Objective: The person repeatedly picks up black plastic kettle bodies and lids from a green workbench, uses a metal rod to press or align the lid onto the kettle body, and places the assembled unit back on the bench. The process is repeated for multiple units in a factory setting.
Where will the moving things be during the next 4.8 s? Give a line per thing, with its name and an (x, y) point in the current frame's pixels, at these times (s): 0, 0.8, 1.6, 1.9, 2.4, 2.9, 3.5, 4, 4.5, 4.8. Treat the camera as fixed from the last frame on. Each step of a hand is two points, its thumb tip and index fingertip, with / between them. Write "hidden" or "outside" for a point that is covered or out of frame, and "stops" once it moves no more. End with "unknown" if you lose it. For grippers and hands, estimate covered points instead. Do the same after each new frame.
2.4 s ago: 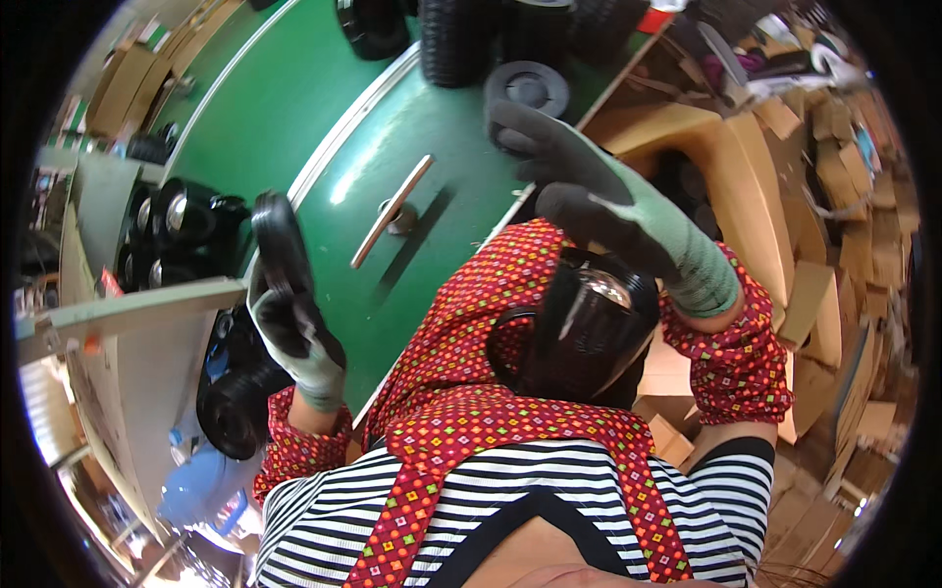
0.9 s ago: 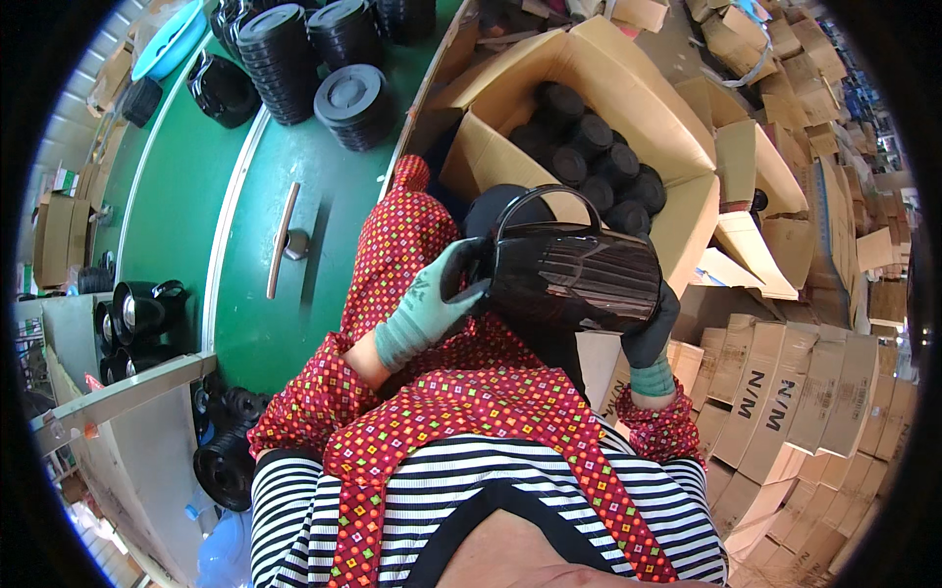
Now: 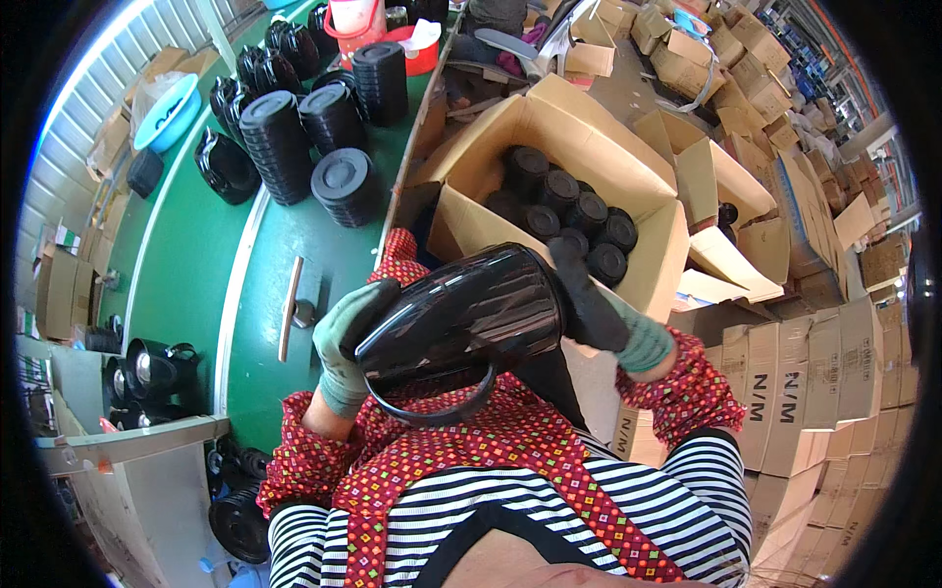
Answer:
black plastic kettle body: (459, 323) (421, 327) (421, 339) (437, 335) (406, 330) (506, 263) (493, 279) (452, 304) (419, 351) (436, 352)
round black plastic lid: (556, 291) (516, 287) (528, 313) (538, 303) (511, 305) hidden hidden (568, 280) (481, 356) (509, 370)
left hand: (405, 334)/(386, 287) (395, 332)/(405, 287) (360, 339)/(361, 297) (367, 347)/(359, 295) (393, 328)/(397, 295) (435, 326)/(433, 292) (489, 364)/(455, 297) (389, 330)/(381, 288) (356, 317)/(408, 311) (364, 314)/(414, 310)
right hand: (551, 266)/(518, 247) (521, 395)/(494, 263) (547, 282)/(486, 252) (514, 292)/(487, 249) (512, 382)/(494, 266) (536, 257)/(527, 222) (589, 259)/(545, 227) (592, 305)/(546, 230) (525, 441)/(456, 423) (504, 439)/(467, 402)

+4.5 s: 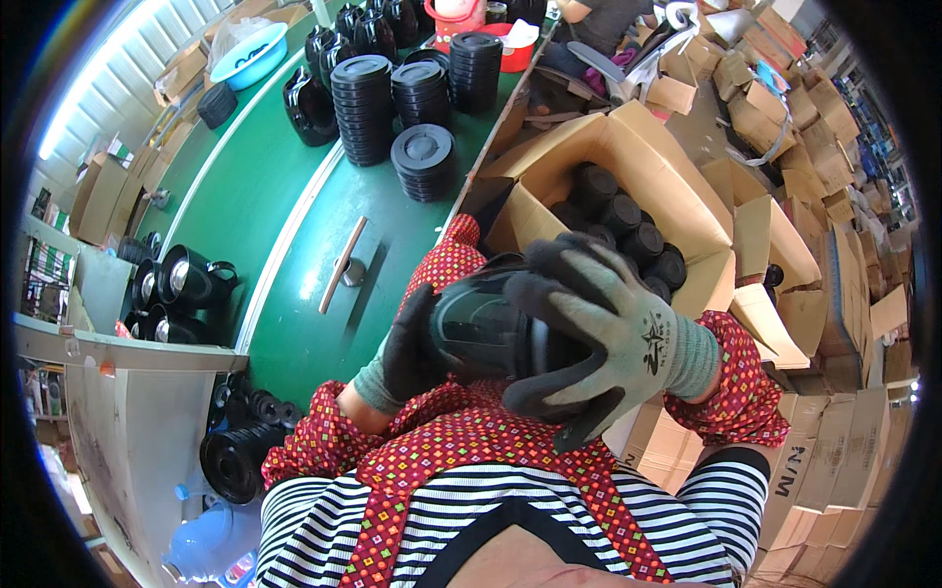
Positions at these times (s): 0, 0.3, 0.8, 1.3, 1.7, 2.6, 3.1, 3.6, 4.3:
black plastic kettle body: (483, 323) (496, 331) (517, 289) (508, 279) (501, 286) (560, 313) (508, 316) (509, 252) (509, 252)
round black plastic lid: (548, 338) (566, 360) (603, 303) (576, 255) (572, 280) (574, 249) (512, 264) (502, 219) (502, 219)
metal T-handle rod tool: (346, 266) (346, 266) (346, 266) (346, 266) (346, 266) (346, 266) (349, 264) (473, 140) (516, 163)
left hand: (418, 282)/(469, 289) (426, 281)/(474, 290) (456, 282)/(458, 254) (439, 275)/(491, 277) (432, 264)/(479, 259) (491, 320)/(490, 336) (337, 304)/(326, 268) (399, 237)/(413, 196) (584, 266)/(583, 226)
right hand: (561, 435)/(510, 397) (539, 430)/(522, 380) (595, 271)/(580, 249) (568, 302)/(573, 210) (563, 344)/(552, 244) (552, 260)/(534, 248) (523, 302)/(509, 259) (512, 222)/(488, 177) (499, 238)/(482, 226)

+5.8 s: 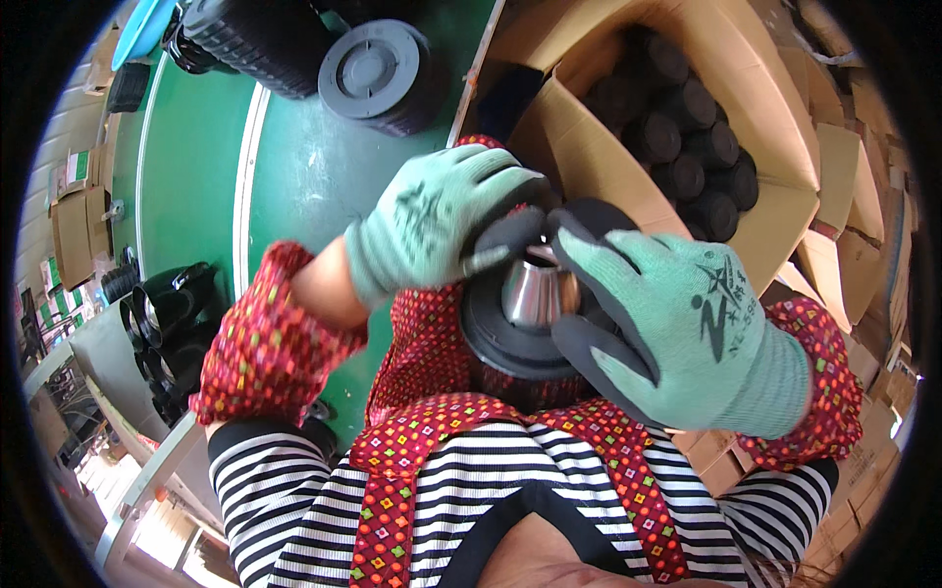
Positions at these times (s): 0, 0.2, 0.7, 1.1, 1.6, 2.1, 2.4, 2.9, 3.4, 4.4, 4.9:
black plastic kettle body: (527, 385) (527, 385) (527, 385) (527, 385) (527, 385) (523, 359) (429, 276) (190, 153) (190, 89) stops
round black plastic lid: (518, 332) (518, 332) (518, 332) (518, 332) (518, 332) (551, 276) hidden hidden hidden hidden hidden
metal T-handle rod tool: (536, 268) (580, 288) (529, 275) (533, 266) (502, 269) (317, 301) (312, 307) stops
black plastic kettle body: (174, 298) (174, 298) (174, 298) (174, 298) (174, 298) (174, 298) (174, 298) (174, 298) (174, 298) (296, 298) (413, 377)
left hand: (511, 246)/(536, 180) (521, 308)/(542, 249) (641, 365)/(698, 293) (614, 442)/(669, 401) (474, 267)/(504, 200) (353, 301)/(323, 262) (419, 392)/(369, 322) (202, 205)/(208, 199) (199, 141)/(167, 158) (315, 374)/(257, 360) (368, 344)/(409, 284)
right hand: (590, 343)/(576, 236) (621, 251)/(588, 176) (467, 271)/(420, 255) (491, 264)/(478, 240) (578, 267)/(527, 185) (578, 321)/(573, 238) (524, 183)/(494, 143) (399, 254)/(370, 217) (407, 248)/(390, 219) (329, 270)/(322, 234) (465, 406)/(391, 266)

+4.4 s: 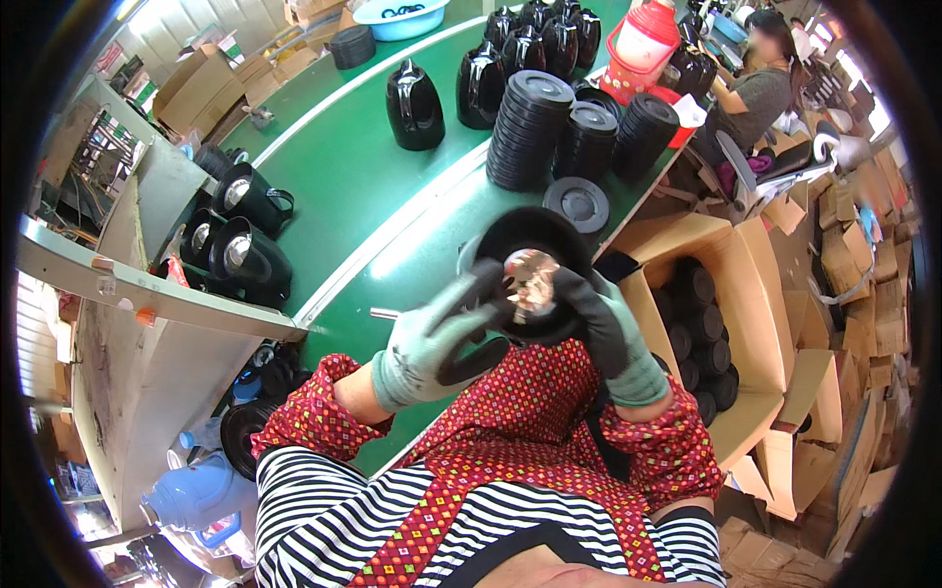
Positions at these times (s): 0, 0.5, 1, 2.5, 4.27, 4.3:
black plastic kettle body: (530, 275) (561, 365) (491, 350) (584, 363) (623, 414) (627, 416)
round black plastic lid: (575, 204) (575, 204) (577, 199) (663, 372) (676, 418) (675, 420)
left hand: (481, 334)/(480, 286) (488, 356)/(524, 339) (485, 336)/(506, 316) (534, 371)/(544, 323) unknown
right hand: (569, 273)/(546, 261) (664, 324)/(598, 291) (535, 248)/(534, 202) (668, 403)/(681, 322) (632, 458)/(686, 374) (636, 460)/(692, 377)

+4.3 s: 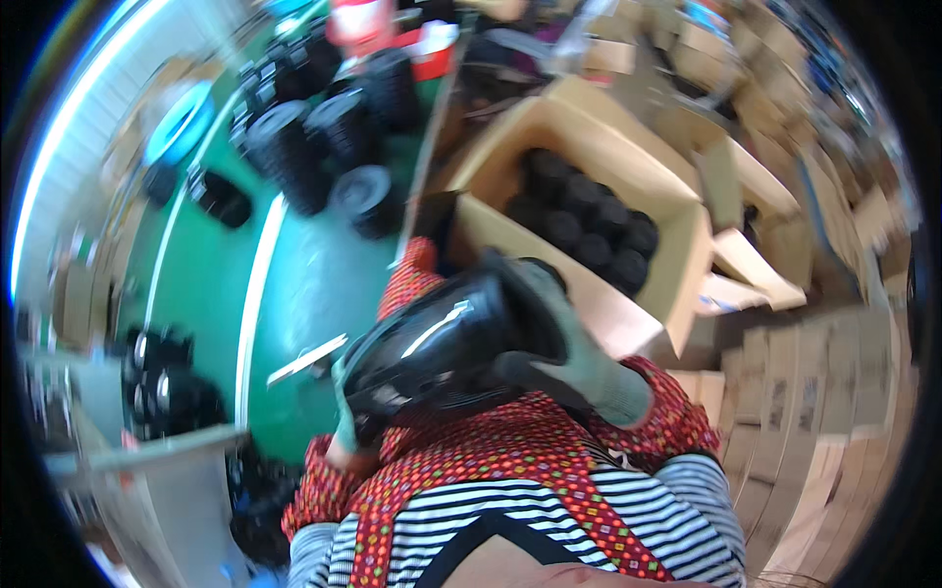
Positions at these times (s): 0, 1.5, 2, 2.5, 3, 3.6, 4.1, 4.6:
black plastic kettle body: (434, 345) (421, 330) (431, 347) (425, 308) (437, 292) (397, 343) (459, 285) (461, 347)
round black plastic lid: (518, 309) (511, 295) hidden hidden hidden (457, 326) (508, 222) (450, 300)
right hand: (484, 376)/(485, 264) (500, 282)/(470, 232) (504, 311)/(462, 241) (482, 295)/(462, 249) (476, 267)/(447, 243) (486, 403)/(435, 303) (499, 217)/(476, 206) (434, 268)/(418, 269)

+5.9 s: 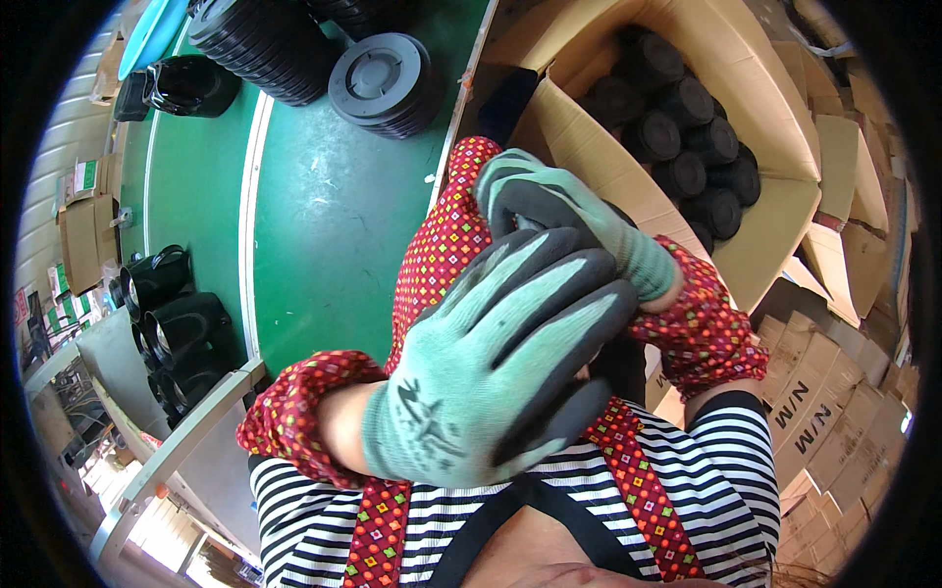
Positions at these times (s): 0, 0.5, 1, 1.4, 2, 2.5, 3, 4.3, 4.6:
metal T-handle rod tool: hidden hidden (503, 245) (528, 239) (588, 217) (523, 217) (514, 207) hidden (334, 313)
black plastic kettle body: hidden hidden (565, 328) (565, 328) (565, 328) (565, 328) (565, 328) (308, 283) (219, 236)
left hand: (572, 399)/(591, 305) (616, 369)/(626, 234) (452, 240)/(475, 191) (494, 277)/(526, 202) (528, 313)/(562, 279) (635, 408)/(685, 353) (478, 393)/(504, 343) (352, 367)/(294, 317) (233, 273)/(241, 249)
right hand: (515, 231)/(489, 196) (494, 226)/(467, 188) (568, 312)/(534, 209) (599, 311)/(568, 228) (471, 177)/(435, 151) (494, 249)/(455, 216) (554, 285)/(544, 223) (384, 145)/(370, 158) (367, 215)/(360, 183)

